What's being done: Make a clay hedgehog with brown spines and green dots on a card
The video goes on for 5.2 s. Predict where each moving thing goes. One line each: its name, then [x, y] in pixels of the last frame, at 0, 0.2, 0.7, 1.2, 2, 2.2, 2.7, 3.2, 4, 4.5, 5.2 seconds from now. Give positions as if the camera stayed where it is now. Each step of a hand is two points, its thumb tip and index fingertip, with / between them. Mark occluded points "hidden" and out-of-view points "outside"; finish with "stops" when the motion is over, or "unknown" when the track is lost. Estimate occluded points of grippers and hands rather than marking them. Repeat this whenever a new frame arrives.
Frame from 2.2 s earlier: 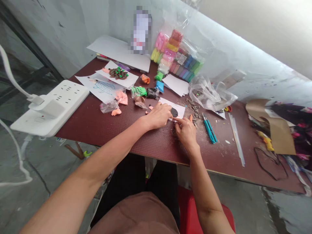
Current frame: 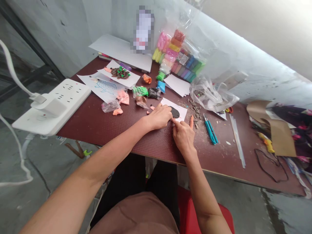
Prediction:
brown clay in plastic wrap: [141, 102] [141, 102] [141, 102] [141, 102] [141, 102] [141, 102] [141, 102] [141, 102] [152, 104] [157, 101] [158, 95]
left hand: [168, 117]/[169, 120] [168, 118]/[169, 121] [161, 102]/[163, 105] [160, 104]/[162, 105] [160, 104]/[164, 106] [160, 97]/[165, 97] [146, 84]/[152, 83] [144, 83]/[150, 83] [147, 105]/[150, 106] [152, 101]/[154, 97] [161, 94]/[158, 94]
right hand: [176, 125]/[169, 119] [179, 124]/[173, 118] [180, 120]/[177, 123] [184, 106]/[182, 111] [183, 105]/[181, 106] [173, 103]/[174, 109] [156, 107]/[152, 107] [149, 112]/[146, 108] [156, 110]/[154, 112] [161, 103]/[159, 105] [162, 102]/[160, 99]

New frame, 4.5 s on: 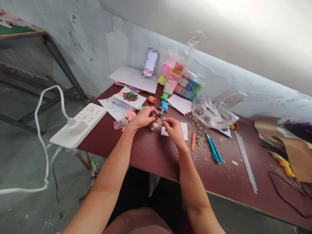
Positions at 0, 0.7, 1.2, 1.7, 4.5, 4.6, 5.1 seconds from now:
brown clay in plastic wrap: [156, 124] [156, 122] [158, 121] [157, 122] hidden hidden [149, 125]
pink clay in plastic wrap: [130, 116] [130, 116] [130, 116] [130, 116] hidden [146, 123] [164, 112]
left hand: [155, 119]/[157, 116] [163, 114]/[160, 114] [161, 114]/[161, 115] [162, 119]/[163, 121] [144, 98]/[148, 99] [142, 97]/[146, 97] [163, 111]/[163, 112]

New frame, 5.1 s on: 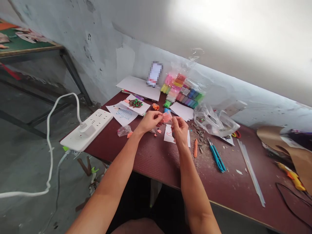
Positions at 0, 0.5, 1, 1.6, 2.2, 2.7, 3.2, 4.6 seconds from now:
pink clay in plastic wrap: [167, 118] [167, 120] [166, 119] [164, 121] [163, 121] [162, 118] [160, 120] [145, 119]
left hand: [166, 117]/[166, 118] [167, 118]/[165, 120] [168, 119]/[164, 117] [166, 120]/[163, 119] [167, 119]/[163, 120] [170, 122]/[165, 119] [170, 123]/[166, 122] [171, 123]/[171, 123]
right hand: [171, 116]/[170, 121] [172, 118]/[169, 123] [168, 121]/[168, 124] [163, 123]/[163, 121] [163, 124]/[163, 127] [164, 121]/[165, 125] [163, 124]/[163, 128] [170, 123]/[170, 126]

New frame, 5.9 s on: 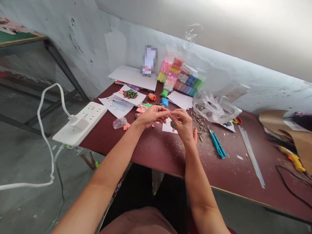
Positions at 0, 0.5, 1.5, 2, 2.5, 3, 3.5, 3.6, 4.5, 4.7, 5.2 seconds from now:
small flattened piece of pink clay: [170, 113] [168, 113] [160, 102] [157, 100] [160, 103] [167, 115] stops
small pink clay lump: [157, 122] [157, 122] [155, 124] [153, 124] [146, 129] stops
left hand: [174, 112]/[169, 115] [171, 114]/[167, 115] [160, 101]/[162, 102] [157, 98]/[159, 99] [163, 100]/[162, 104] [167, 113]/[167, 112] [168, 115]/[166, 118] [167, 114]/[167, 118] [170, 120]/[165, 120] [168, 120]/[165, 120] [167, 121]/[165, 121]
right hand: [168, 114]/[167, 114] [167, 115]/[167, 116] [156, 121]/[156, 123] [152, 120]/[150, 122] [154, 120]/[150, 121] [167, 113]/[165, 116] [166, 114]/[166, 117] stops

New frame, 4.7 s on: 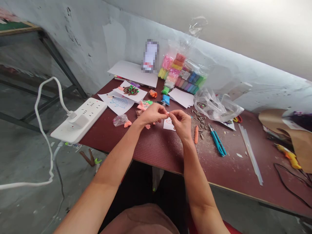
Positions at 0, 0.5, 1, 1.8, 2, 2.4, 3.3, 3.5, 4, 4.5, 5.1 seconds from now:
left hand: [170, 118]/[166, 118] [169, 118]/[167, 118] [169, 114]/[168, 116] [170, 113]/[168, 115] [170, 112]/[168, 113] [171, 114]/[170, 115] [168, 111]/[168, 113] [169, 109]/[168, 111] [172, 109]/[170, 111] stops
right hand: [168, 113]/[168, 115] [167, 113]/[167, 115] [168, 113]/[168, 113] [171, 111]/[170, 113] [167, 114]/[168, 118] [167, 114]/[168, 118] [169, 113]/[168, 110] [168, 112]/[165, 108] [170, 110]/[170, 112] stops

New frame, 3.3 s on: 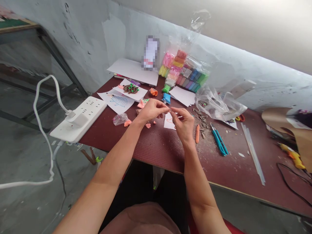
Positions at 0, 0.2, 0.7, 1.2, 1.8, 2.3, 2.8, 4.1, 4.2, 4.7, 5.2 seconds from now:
left hand: [169, 109]/[169, 112] [170, 107]/[169, 110] [173, 108]/[171, 110] [172, 109]/[171, 110] [173, 109]/[171, 111] [175, 114]/[171, 109] [175, 116]/[169, 118] [178, 113]/[171, 118] stops

